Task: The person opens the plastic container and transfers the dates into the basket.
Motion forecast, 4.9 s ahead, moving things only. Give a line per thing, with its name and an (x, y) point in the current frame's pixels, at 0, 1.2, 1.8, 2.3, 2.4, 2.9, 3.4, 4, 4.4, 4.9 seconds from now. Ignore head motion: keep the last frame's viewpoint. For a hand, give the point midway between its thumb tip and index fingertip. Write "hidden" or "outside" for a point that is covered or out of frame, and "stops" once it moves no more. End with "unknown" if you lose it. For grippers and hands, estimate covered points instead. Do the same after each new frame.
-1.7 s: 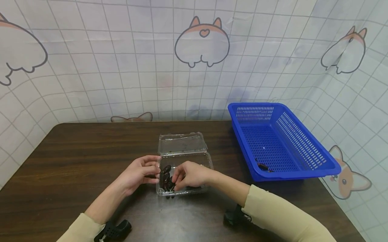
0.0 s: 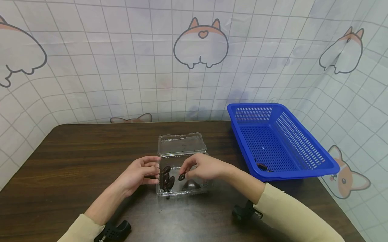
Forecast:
dark brown date: (182, 177) (209, 150) (230, 143) (243, 144) (245, 145) (252, 146) (256, 152) (263, 164) stops
right hand: (183, 174) (210, 149) (230, 142) (242, 142) (243, 142) (251, 144) (255, 149) (243, 144) (220, 147) (199, 159)

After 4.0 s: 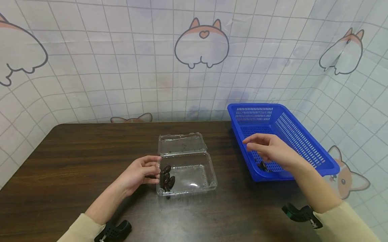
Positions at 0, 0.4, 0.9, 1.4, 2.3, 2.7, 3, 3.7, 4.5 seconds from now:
dark brown date: (172, 182) (172, 182) (172, 182) (172, 182) (172, 185) (172, 186) (173, 186) (179, 181) (205, 167)
right hand: (243, 144) (220, 146) (200, 159) (185, 168) (173, 178) (174, 186) (175, 185) (180, 177) (203, 162)

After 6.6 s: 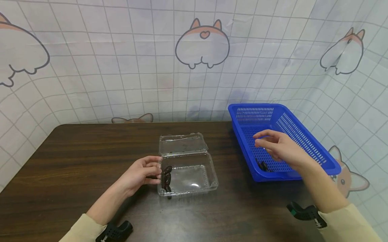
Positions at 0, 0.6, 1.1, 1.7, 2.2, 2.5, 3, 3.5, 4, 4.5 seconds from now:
dark brown date: (168, 179) (168, 179) (168, 179) (168, 179) (168, 179) (168, 179) (168, 179) (170, 180) (172, 181) (176, 187)
right hand: (252, 140) (229, 140) (208, 151) (189, 168) (177, 177) (173, 178) (170, 175) (171, 178) (171, 181) (177, 185)

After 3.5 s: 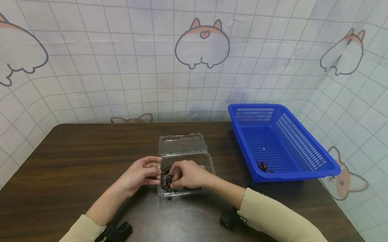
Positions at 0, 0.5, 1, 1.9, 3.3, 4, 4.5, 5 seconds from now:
dark brown date: (169, 180) (172, 182) (176, 187) (191, 175) (246, 147) (261, 149) (256, 158) (256, 158)
right hand: (171, 178) (170, 181) (176, 186) (190, 173) (242, 145) (257, 145) (248, 143) (219, 146)

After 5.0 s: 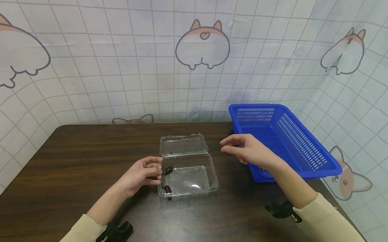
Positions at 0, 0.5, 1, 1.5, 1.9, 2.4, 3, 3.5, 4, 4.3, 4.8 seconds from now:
dark brown date: (169, 171) (169, 171) (169, 171) (169, 171) (169, 171) (169, 179) (170, 181) (171, 183) (177, 174) (184, 167) (204, 154)
right hand: (220, 146) (192, 164) (177, 172) (171, 174) (169, 173) (169, 177) (168, 180) (173, 181) (177, 173) (184, 168) (203, 156)

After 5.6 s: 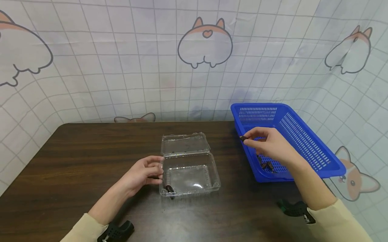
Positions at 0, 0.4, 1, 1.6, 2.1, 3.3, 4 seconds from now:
dark brown date: (244, 138) (258, 140) hidden hidden hidden hidden hidden
dark brown date: (169, 189) (169, 189) (169, 189) (169, 189) (169, 189) (169, 186) (178, 176)
right hand: (241, 140) (255, 141) (253, 142) (225, 143) (195, 159) (170, 187) (177, 173)

